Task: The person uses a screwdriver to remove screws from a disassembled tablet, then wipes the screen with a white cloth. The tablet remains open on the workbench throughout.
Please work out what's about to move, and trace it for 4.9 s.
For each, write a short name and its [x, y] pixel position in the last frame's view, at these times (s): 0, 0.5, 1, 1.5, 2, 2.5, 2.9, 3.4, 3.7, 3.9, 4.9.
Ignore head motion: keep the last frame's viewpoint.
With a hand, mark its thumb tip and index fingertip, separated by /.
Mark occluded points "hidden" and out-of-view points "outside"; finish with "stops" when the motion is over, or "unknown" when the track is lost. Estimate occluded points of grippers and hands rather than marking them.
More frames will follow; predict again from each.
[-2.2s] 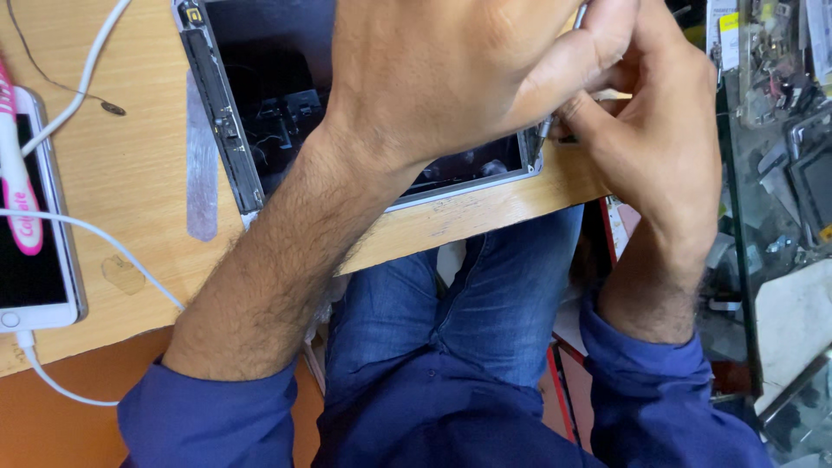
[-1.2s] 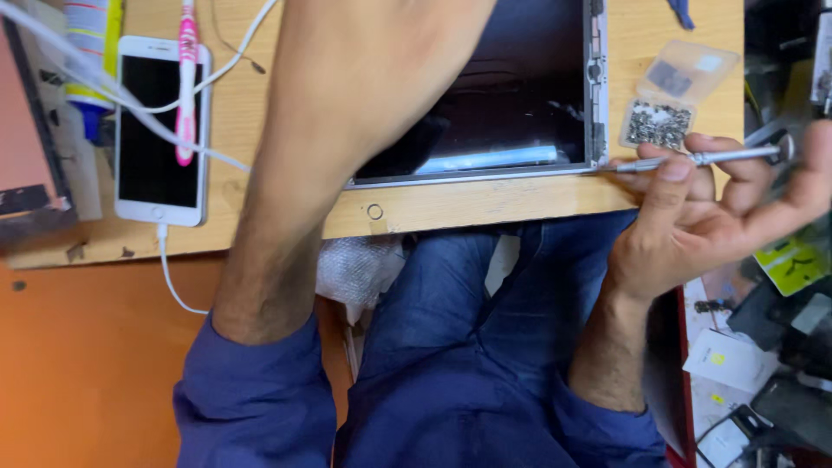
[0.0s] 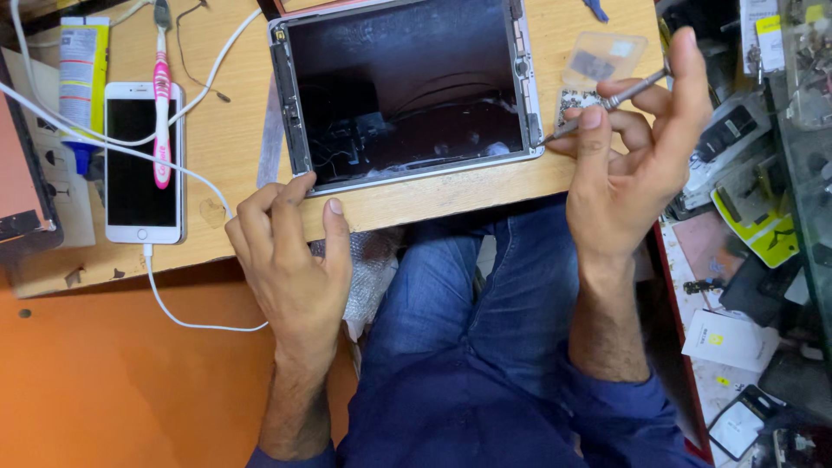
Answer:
silver precision screwdriver: [611, 101] [581, 67] [562, 69] [580, 68] [560, 61] [559, 66] [591, 78] [576, 72] [586, 73] [579, 72] [564, 70]
left hand: [337, 207]/[311, 175] [512, 179]/[526, 127] [508, 163]/[523, 120] [508, 163]/[525, 118] [509, 161]/[525, 116] [508, 164]/[528, 118] [507, 163]/[526, 117] [507, 166]/[525, 117] [503, 168]/[523, 116] [507, 166]/[529, 113] [508, 156]/[523, 123]
right hand: [593, 113]/[685, 61] [566, 66]/outside [549, 65]/[567, 4] [567, 72]/outside [548, 67]/[568, 35] [550, 71]/[576, 44] [577, 89]/[632, 20] [568, 81]/[613, 17] [572, 74]/[627, 4] [565, 74]/[608, 14] [549, 79]/[579, 59]

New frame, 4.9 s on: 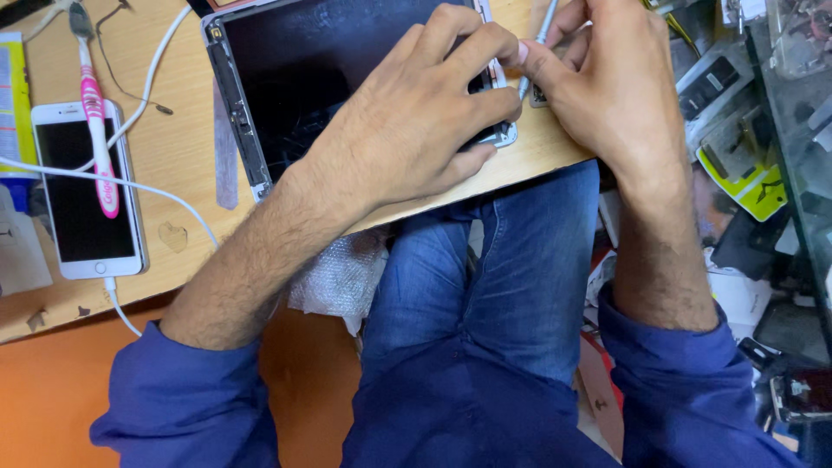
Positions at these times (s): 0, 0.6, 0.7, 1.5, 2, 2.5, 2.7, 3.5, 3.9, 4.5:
silver precision screwdriver: [541, 39] [542, 37] [542, 36] hidden hidden [548, 22] [556, 25] [576, 117] [581, 120] [574, 124]
left hand: [486, 144]/[499, 106] [488, 144]/[496, 114] [489, 145]/[498, 114] [486, 150]/[513, 111] [489, 128]/[540, 68] [516, 114]/[544, 76] [515, 119]/[537, 86] [486, 132]/[514, 103] [483, 130]/[512, 97] [483, 135]/[505, 100]
right hand: [524, 50]/[557, 24] [532, 53]/[562, 22] [534, 54]/[560, 17] [536, 53]/[550, 17] [559, 57]/[556, 16] [552, 47]/[564, 19] [549, 39]/[574, 6] [572, 128]/[663, 83] [576, 130]/[668, 88] [572, 127]/[654, 97]

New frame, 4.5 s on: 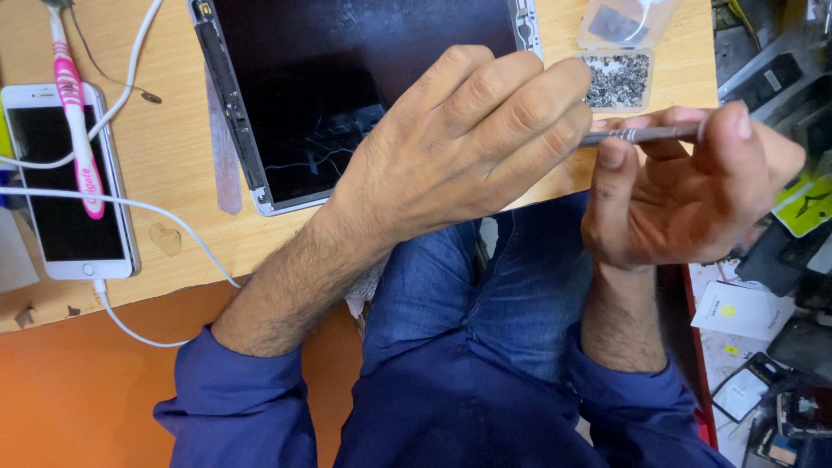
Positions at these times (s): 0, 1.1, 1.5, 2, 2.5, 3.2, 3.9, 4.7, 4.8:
silver precision screwdriver: [629, 135] [611, 136] [673, 120] [642, 130] [630, 136] [652, 87] [626, 125] [565, 212] [561, 213]
right hand: [623, 136]/[738, 117] [598, 140]/[711, 115] [642, 132]/[798, 105] [645, 137]/[790, 121] [635, 142]/[775, 130] [634, 115]/[785, 93] [618, 134]/[749, 122] [557, 203]/[594, 262] [554, 207]/[579, 267]

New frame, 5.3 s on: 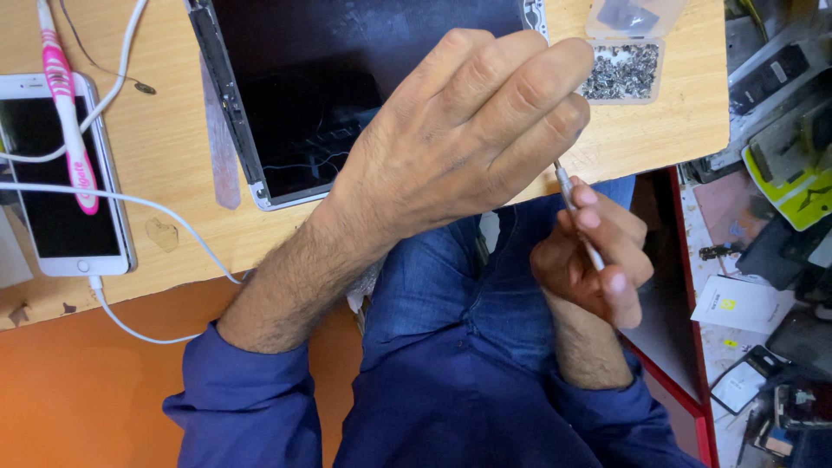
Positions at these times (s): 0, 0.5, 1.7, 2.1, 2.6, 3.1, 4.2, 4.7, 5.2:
silver precision screwdriver: [573, 211] [575, 195] [801, 18] [784, 11] outside outside [791, 44] [806, 35] outside
left hand: [513, 131]/[544, 101] [536, 150]/[545, 109] [531, 117]/[550, 104] [545, 100]/[567, 85] [547, 109]/[568, 81] [540, 98]/[543, 79] [247, 209]/[240, 236] [234, 217]/[217, 231] [564, 196]/[582, 107]
right hand: [566, 210]/[615, 265] [561, 189]/[621, 209] [695, 58]/outside [637, 69]/outside [743, 27]/outside [773, 23]/outside [724, 64]/outside [755, 42]/outside [792, 20]/outside

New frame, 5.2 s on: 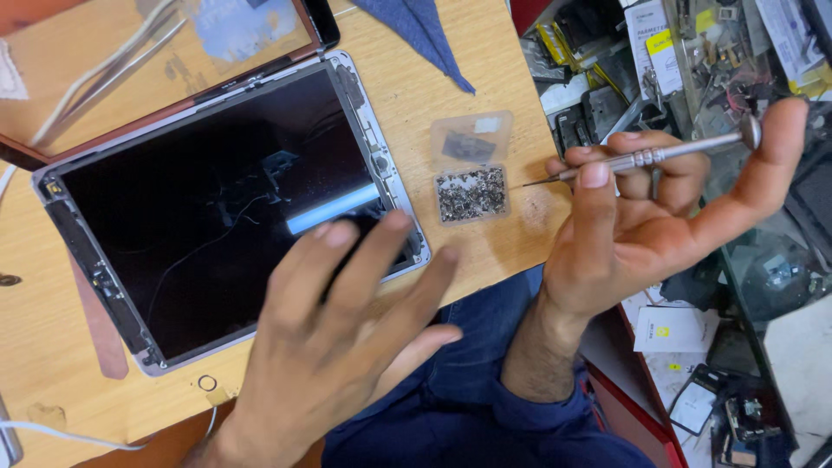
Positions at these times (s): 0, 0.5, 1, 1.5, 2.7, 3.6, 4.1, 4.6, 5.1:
silver precision screwdriver: [637, 159] [638, 158] [637, 160] [639, 164] [636, 165] [622, 162] [608, 158] [618, 159] [619, 161]
clear plastic box of screws: [472, 175] [472, 175] [472, 175] [472, 175] [495, 179] stops
left hand: [439, 339]/[427, 272] [486, 287]/[478, 184] [503, 289]/[485, 186] [506, 288]/[480, 189] [502, 284]/[478, 176] [496, 262]/[448, 177] [492, 268]/[446, 180] [491, 271]/[445, 202] [485, 266]/[455, 193]
right hand: [601, 165]/[785, 151] [600, 174]/[756, 162] [602, 169]/[772, 158] [598, 169]/[773, 160] [586, 172]/[764, 163] [570, 167]/[748, 157] [567, 154]/[731, 149] [569, 168]/[734, 151] [570, 170]/[734, 159]

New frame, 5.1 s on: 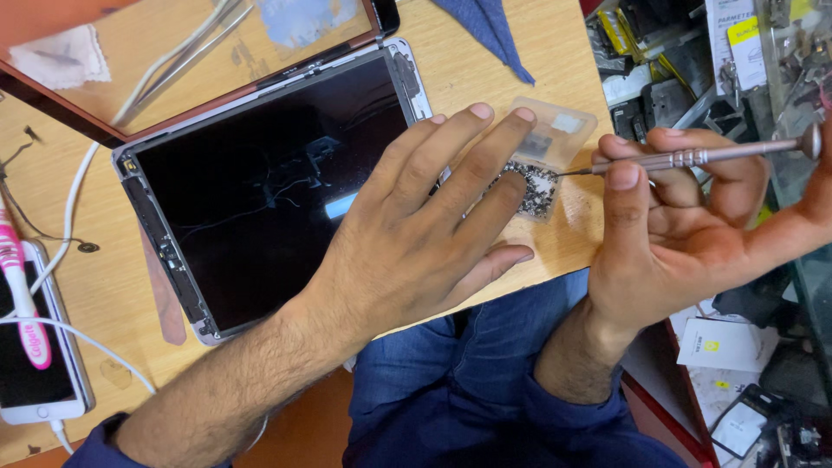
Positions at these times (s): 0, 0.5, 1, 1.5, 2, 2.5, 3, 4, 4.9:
silver precision screwdriver: [684, 159] [686, 160] [687, 161] [690, 162] [690, 160] [691, 162] [612, 178] [675, 198] [690, 223]
clear plastic box of screws: [537, 170] [536, 170] [534, 170] [533, 168] [532, 167] [533, 169] [528, 166] [530, 166] [505, 182]
left hand: [528, 263]/[502, 186] [527, 259]/[510, 183] [522, 252]/[496, 188] [483, 210]/[478, 178] [485, 207]/[480, 177] [482, 202]/[492, 165] [483, 192]/[472, 179] [506, 213]/[493, 204] [488, 212]/[470, 124]
right hand: [629, 166]/[821, 161] [630, 167]/[821, 165] [629, 170]/[820, 170] [634, 163]/[828, 167] [632, 171]/[820, 176] [639, 165]/outside [578, 179]/[804, 185] [613, 202]/[811, 232] [624, 217]/outside

